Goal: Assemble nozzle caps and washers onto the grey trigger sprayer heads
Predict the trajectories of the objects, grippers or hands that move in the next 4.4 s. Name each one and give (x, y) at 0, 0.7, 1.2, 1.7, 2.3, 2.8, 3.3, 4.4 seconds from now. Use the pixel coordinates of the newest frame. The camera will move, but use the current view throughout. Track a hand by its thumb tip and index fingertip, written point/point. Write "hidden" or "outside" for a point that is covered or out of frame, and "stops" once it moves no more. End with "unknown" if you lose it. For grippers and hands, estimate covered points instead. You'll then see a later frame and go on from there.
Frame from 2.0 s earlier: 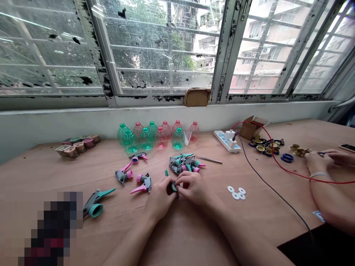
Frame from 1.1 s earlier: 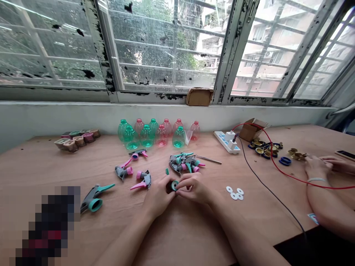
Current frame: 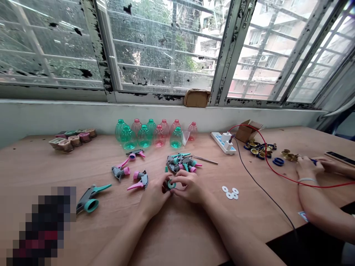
grey sprayer head with teal trigger: (169, 183) (171, 168) (162, 172) stops
grey sprayer head with pink trigger: (141, 180) (141, 180) (141, 180) hidden hidden (137, 174) (134, 172) (164, 188)
left hand: (169, 191)/(174, 177) (171, 190)/(175, 176) (170, 190)/(174, 178) (158, 179)/(157, 175) (149, 179)/(154, 170) (147, 176)/(145, 169) (139, 163)/(140, 166) (167, 187)/(168, 180)
right hand: (173, 190)/(171, 184) (176, 175)/(175, 168) (218, 180)/(218, 179) (228, 190)/(225, 188) (226, 190)/(223, 186) (225, 190)/(224, 185) (225, 187)/(225, 185) (224, 187)/(226, 181)

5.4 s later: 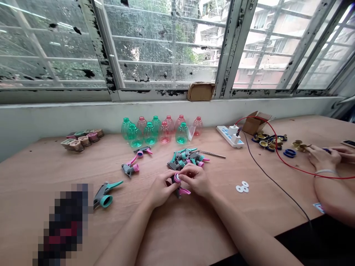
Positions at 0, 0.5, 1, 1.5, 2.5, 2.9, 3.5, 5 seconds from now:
grey sprayer head with pink trigger: (177, 185) (178, 186) (177, 187) (176, 187) (177, 189) (176, 190) (177, 189) (177, 163)
left hand: (181, 182)/(185, 174) (180, 184)/(184, 175) (180, 184)/(184, 176) (180, 184)/(184, 177) (182, 185)/(186, 179) (182, 185)/(187, 180) (182, 185)/(185, 180) (171, 175)/(173, 173)
right hand: (178, 176)/(178, 176) (180, 178)/(177, 175) (180, 182)/(177, 178) (179, 183)/(175, 178) (178, 185)/(179, 184) (177, 185)/(176, 181) (178, 185)/(177, 180) (190, 160)/(192, 152)

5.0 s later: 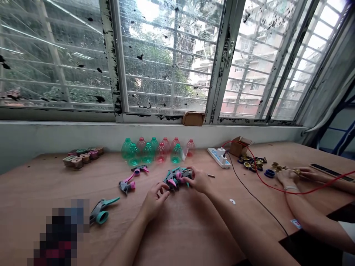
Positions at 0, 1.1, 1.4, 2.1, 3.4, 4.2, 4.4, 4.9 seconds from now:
grey sprayer head with pink trigger: (126, 185) (128, 183) (140, 184) (172, 193) (172, 197) (172, 194) (172, 193) (174, 190)
white washer: hidden (205, 197) (177, 192) (177, 190) hidden hidden hidden (177, 188)
left hand: (168, 192)/(170, 190) (140, 187)/(141, 180) (144, 186)/(146, 178) (175, 196)/(176, 187) (174, 199)/(178, 193) (174, 197)/(178, 191) (173, 195)/(178, 190) (175, 194)/(175, 184)
right hand: (185, 178)/(187, 171) (206, 201)/(205, 199) (175, 195)/(175, 191) (176, 192)/(175, 192) (177, 197)/(174, 200) (177, 195)/(176, 197) (177, 195)/(175, 197) (178, 192)/(177, 184)

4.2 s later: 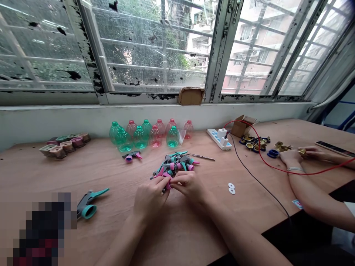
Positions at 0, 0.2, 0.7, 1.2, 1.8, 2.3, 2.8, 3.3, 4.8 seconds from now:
grey sprayer head with pink trigger: (165, 183) (165, 181) (166, 178) (188, 161) (182, 178) stops
grey sprayer head with pink trigger: (131, 156) (131, 156) (131, 156) (131, 156) (131, 156) (132, 156) (134, 168) (139, 174) (156, 183)
white washer: (231, 185) (231, 185) (231, 185) (231, 185) (231, 185) (231, 185) (234, 186) (234, 187) (158, 185)
left hand: (167, 186)/(171, 179) (166, 184)/(171, 178) (167, 182)/(168, 172) (161, 182)/(159, 171) (151, 172)/(149, 164) (136, 162)/(135, 155) (135, 172)/(136, 171) (140, 178)/(142, 173) (159, 188)/(162, 182)
right hand: (170, 184)/(169, 186) (170, 184)/(168, 186) (171, 182)/(169, 173) (191, 167)/(193, 162) (180, 188)/(184, 179) (222, 185)/(222, 181) (235, 189)/(228, 186) (234, 190)/(233, 188) (162, 186)/(159, 184)

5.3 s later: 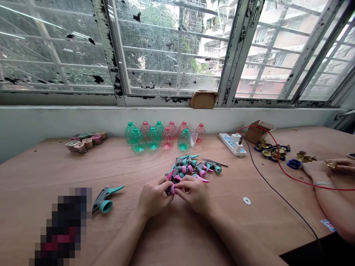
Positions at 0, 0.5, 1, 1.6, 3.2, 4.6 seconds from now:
grey sprayer head with pink trigger: (170, 188) (171, 187) (164, 175) (166, 169) stops
grey sprayer head with teal trigger: (103, 201) (103, 201) (103, 201) (103, 201) (121, 198) (176, 188)
white washer: (247, 200) (247, 200) (247, 200) (249, 196) (197, 169) (182, 190)
left hand: (171, 192)/(174, 188) (170, 190)/(171, 189) (162, 182)/(166, 176) (153, 178)/(155, 166) (132, 186)/(138, 185) (176, 176)/(178, 175)
right hand: (175, 189)/(172, 189) (174, 189)/(173, 193) (189, 179)/(187, 179) (246, 201)/(240, 198) (196, 171)/(198, 172) (183, 191)/(182, 189)

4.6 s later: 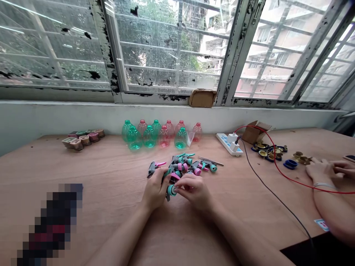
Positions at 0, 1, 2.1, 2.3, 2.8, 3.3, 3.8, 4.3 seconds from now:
grey sprayer head with pink trigger: (188, 180) (188, 180) (188, 180) (188, 180) (188, 180) (177, 222) (176, 204) (173, 197)
grey sprayer head with teal trigger: (168, 186) (169, 186) (164, 195) (164, 195) (168, 177) (146, 184) stops
thin metal rod: (211, 161) (211, 161) (211, 161) (213, 161) (215, 158) (202, 162) (205, 160) (196, 160)
left hand: (169, 175)/(171, 174) (169, 176)/(170, 174) (150, 167)/(147, 165) (162, 182)/(162, 175) (171, 180)/(173, 176) (188, 211)/(190, 201) (183, 215)/(186, 192) (178, 202)/(179, 197)
right hand: (175, 190)/(174, 188) (173, 191)/(171, 192) (216, 160)/(214, 161) (219, 162)/(215, 162) (214, 164)/(212, 163) (203, 168)/(201, 167) (208, 164)/(208, 165) (194, 164)/(193, 165)

